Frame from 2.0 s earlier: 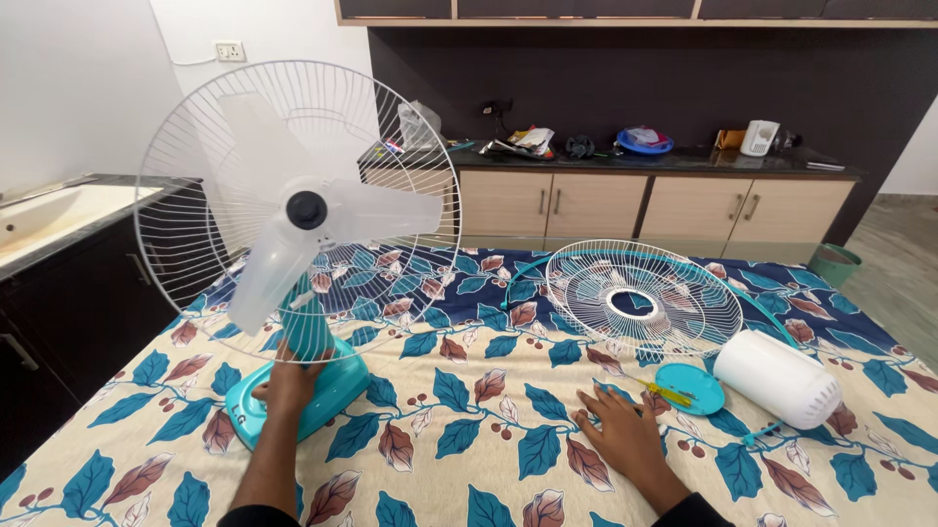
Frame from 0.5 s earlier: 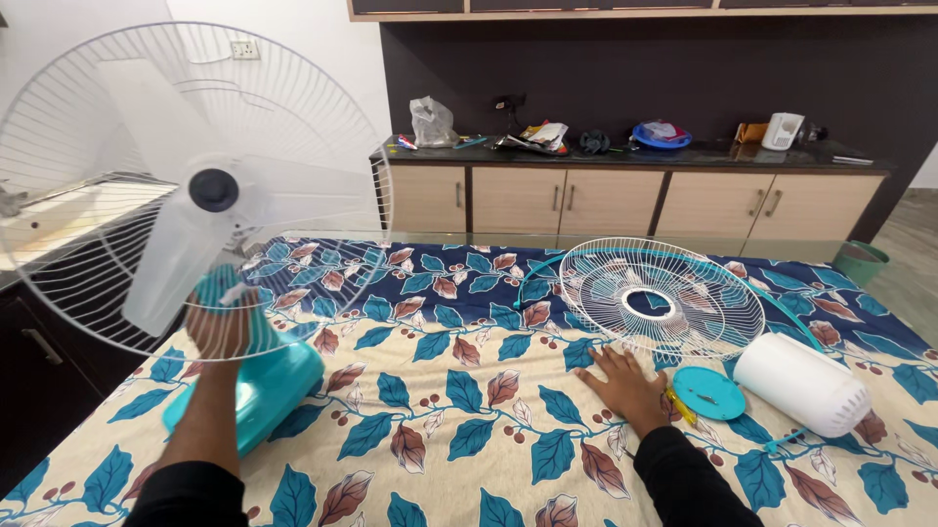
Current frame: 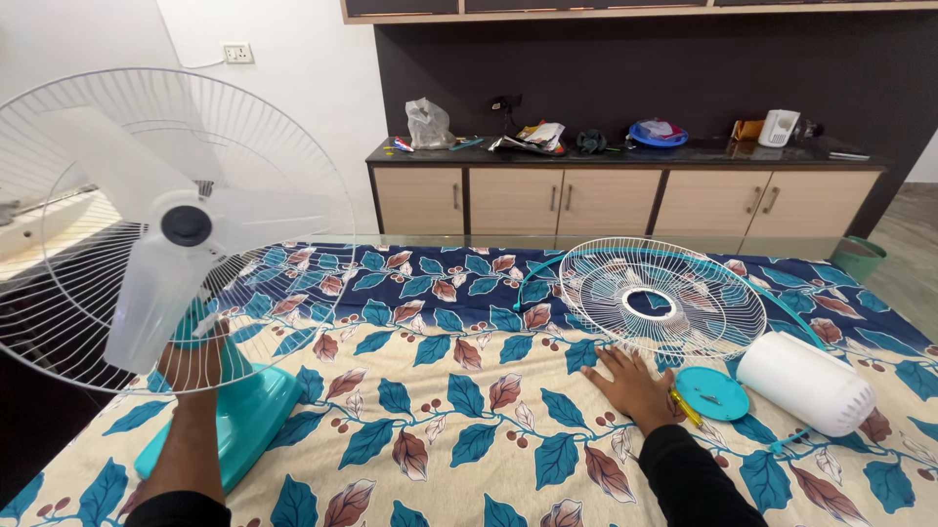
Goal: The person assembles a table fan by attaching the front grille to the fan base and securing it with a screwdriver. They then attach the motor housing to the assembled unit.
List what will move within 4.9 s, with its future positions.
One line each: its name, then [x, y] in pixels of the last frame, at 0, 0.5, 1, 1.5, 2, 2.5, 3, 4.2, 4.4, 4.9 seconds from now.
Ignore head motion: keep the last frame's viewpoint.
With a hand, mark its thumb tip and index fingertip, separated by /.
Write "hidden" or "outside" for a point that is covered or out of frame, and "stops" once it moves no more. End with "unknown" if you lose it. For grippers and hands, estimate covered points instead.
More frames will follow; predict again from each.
white wire front grille: [655, 299] [655, 299] [655, 299] [654, 297] [634, 296] [484, 361] [478, 381] [482, 347] [489, 343] [497, 340]
small metal screw: hidden hidden hidden hidden hidden hidden hidden hidden [657, 361] [497, 445]
left hand: [228, 310]/[196, 302] [236, 323]/[194, 317] [258, 359]/[180, 371] [374, 377]/[350, 375] [442, 387]/[425, 372] [365, 362]/[362, 353] [367, 393]/[366, 367] [389, 368]/[382, 361] [400, 362]/[390, 366] [491, 454]/[492, 447]
right hand: [584, 374]/[599, 349] [593, 371]/[600, 348] [593, 367]/[603, 352] [625, 354]/[632, 333] [636, 363]/[620, 352] [574, 462]/[563, 459] [695, 406]/[694, 387] [702, 389]/[710, 386] [663, 364]/[661, 358] [502, 454]/[502, 447]

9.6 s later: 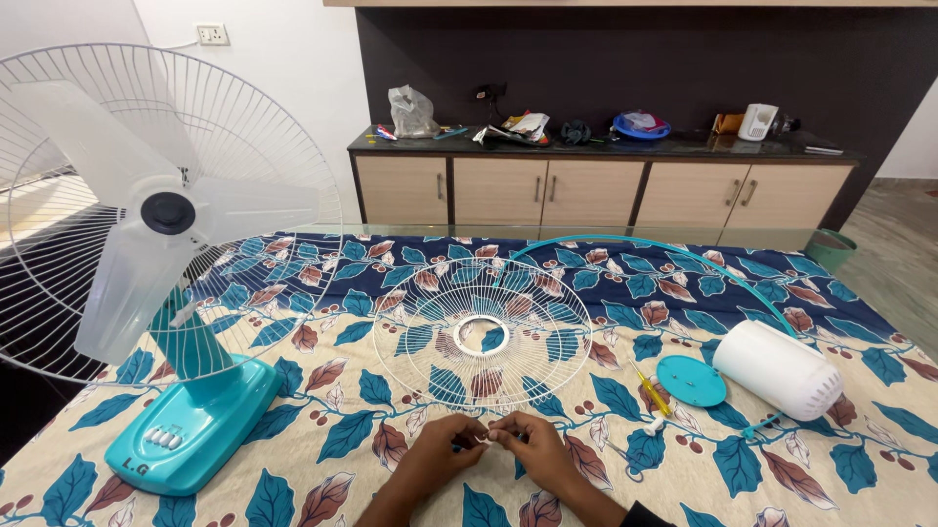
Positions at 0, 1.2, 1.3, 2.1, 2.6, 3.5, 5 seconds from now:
small metal screw: [487, 438] [483, 435] [482, 434] [482, 435] [482, 433] [504, 423] [676, 419]
left hand: [483, 449]/[480, 437] [481, 440]/[473, 441] [482, 435]/[475, 444] [480, 438]/[476, 430] [480, 437]/[476, 428] [479, 438]/[482, 433] [418, 371]/[396, 360]
right hand: [494, 433]/[490, 430] [488, 438]/[489, 431] [488, 440]/[487, 433] [490, 438]/[491, 432] [491, 437]/[491, 431] [512, 418]/[500, 432] [676, 424]/[688, 431]

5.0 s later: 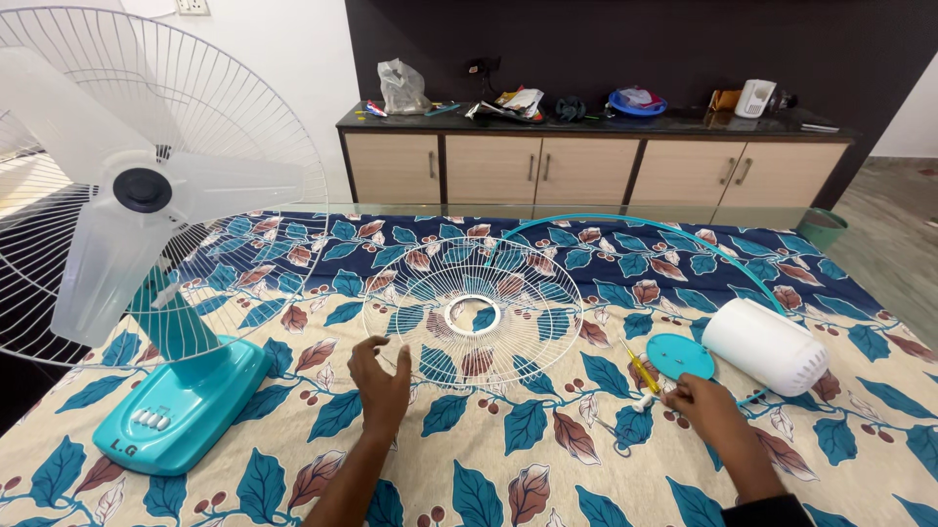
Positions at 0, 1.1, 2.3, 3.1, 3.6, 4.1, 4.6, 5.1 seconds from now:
white wire front grille: [472, 313] [472, 313] [461, 311] [429, 314] [435, 322] [514, 296] [532, 300] [530, 304]
round teal centre cap: [680, 357] [680, 357] [675, 351] [534, 379] [500, 388] [500, 388] [504, 384] [486, 372]
left hand: [409, 351]/[387, 340] [391, 351]/[355, 344] [343, 344]/[354, 332] [304, 345]/[321, 333] [316, 361]/[331, 347] [424, 371]/[420, 348] [502, 422]/[500, 401] [492, 410]/[489, 394]
right hand: [665, 398]/[676, 405] [651, 401]/[667, 395] [676, 381]/[677, 376] [552, 413]/[550, 403] [541, 378]/[536, 375] [622, 351]/[604, 341] [645, 346]/[631, 334] [635, 351]/[617, 344]

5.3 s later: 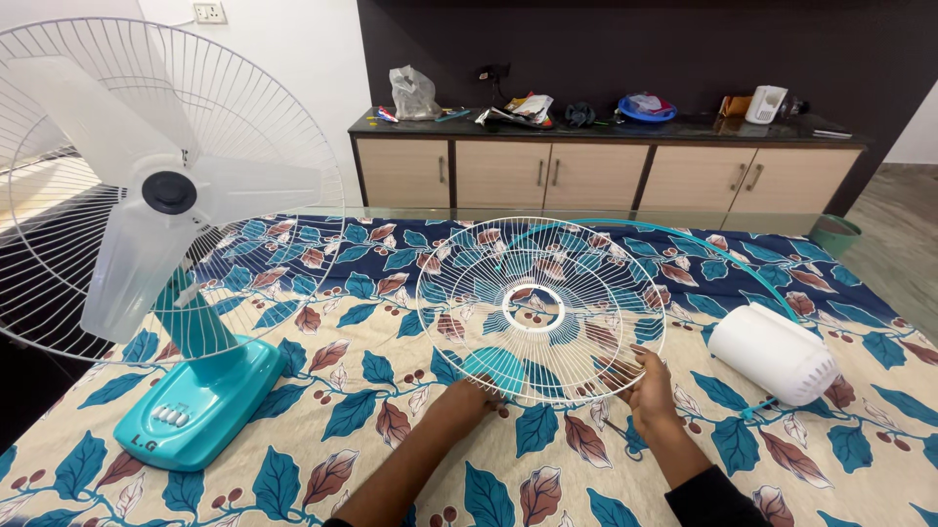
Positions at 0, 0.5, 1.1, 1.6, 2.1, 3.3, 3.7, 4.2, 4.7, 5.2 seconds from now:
white wire front grille: [536, 307] [539, 307] [533, 313] [531, 316] [536, 314] [477, 375] [472, 372] [472, 372] [474, 370] [481, 361]
left hand: [499, 406]/[501, 407] [487, 404]/[497, 400] [493, 407]/[499, 413] [493, 405]/[490, 397] [493, 408]/[489, 405] [426, 351]/[426, 345] [570, 395]/[572, 385] [528, 351]/[526, 334] [360, 365]/[364, 360] [359, 364]/[362, 338]
right hand: [643, 356]/[629, 347] [642, 356]/[623, 351] [640, 361]/[623, 354] [637, 360]/[619, 356] [641, 362]/[624, 354] [598, 376]/[611, 371] [632, 366]/[592, 366] [618, 363]/[612, 371] [591, 375]/[588, 383] [607, 367]/[598, 372]

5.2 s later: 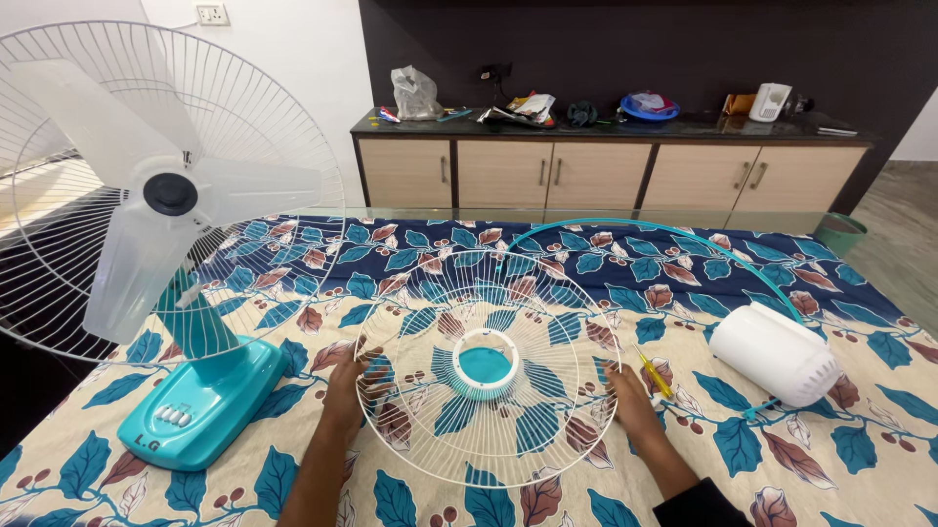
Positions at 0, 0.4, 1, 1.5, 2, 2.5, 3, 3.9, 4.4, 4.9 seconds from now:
left hand: [363, 364]/[366, 338] [349, 363]/[388, 356] [347, 356]/[391, 355] [361, 362]/[388, 362] [362, 369]/[360, 350] [353, 357]/[362, 346] stops
right hand: [612, 368]/[602, 372] [619, 344]/[606, 351] [607, 363]/[592, 367] [612, 361]/[592, 355] [606, 363]/[600, 349] [606, 352]/[597, 342] [604, 345]/[597, 336] [601, 339]/[588, 335] [599, 346]/[589, 330] [601, 337]/[592, 325]

